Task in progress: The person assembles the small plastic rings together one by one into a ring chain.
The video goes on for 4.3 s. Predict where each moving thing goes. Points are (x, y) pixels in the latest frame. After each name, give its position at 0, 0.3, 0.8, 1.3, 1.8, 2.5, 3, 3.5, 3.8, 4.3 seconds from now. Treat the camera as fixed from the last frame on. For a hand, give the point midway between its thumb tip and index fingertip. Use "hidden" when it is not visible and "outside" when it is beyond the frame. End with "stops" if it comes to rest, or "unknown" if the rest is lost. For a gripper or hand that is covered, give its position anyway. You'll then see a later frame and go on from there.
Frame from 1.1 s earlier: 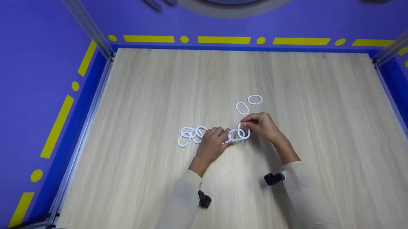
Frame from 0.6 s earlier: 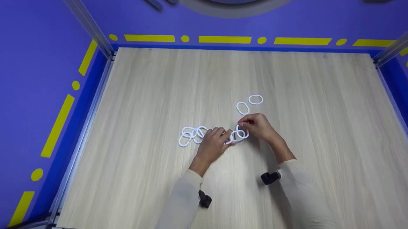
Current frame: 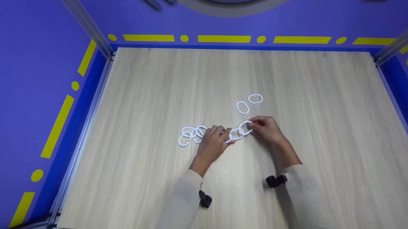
white plastic ring: (242, 107) (242, 107) (242, 107) (242, 107) (242, 107) (243, 109) (250, 117) (251, 122) (250, 124) (257, 127)
left hand: (234, 138) (234, 137) (245, 132) (244, 135) stops
right hand: (250, 127) (254, 130) (254, 132) (254, 133) (252, 113) (247, 113) (255, 118) (253, 123) (252, 124) (258, 126)

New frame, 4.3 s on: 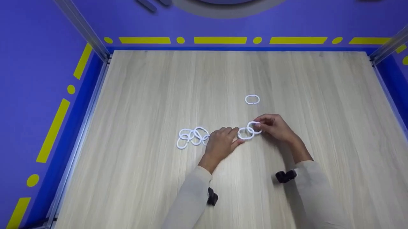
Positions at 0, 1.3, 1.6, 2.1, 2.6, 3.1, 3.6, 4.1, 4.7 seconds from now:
white plastic ring: (254, 128) (258, 134) stops
white plastic ring: (252, 99) (252, 99) (252, 99) (252, 99) (263, 105) (271, 119) (268, 124) (274, 132) (268, 137)
left hand: (243, 138) (256, 138) (256, 138) stops
right hand: (256, 127) (257, 130) (257, 131) (260, 117) (268, 113) (278, 124) (269, 124) (277, 131) (271, 141)

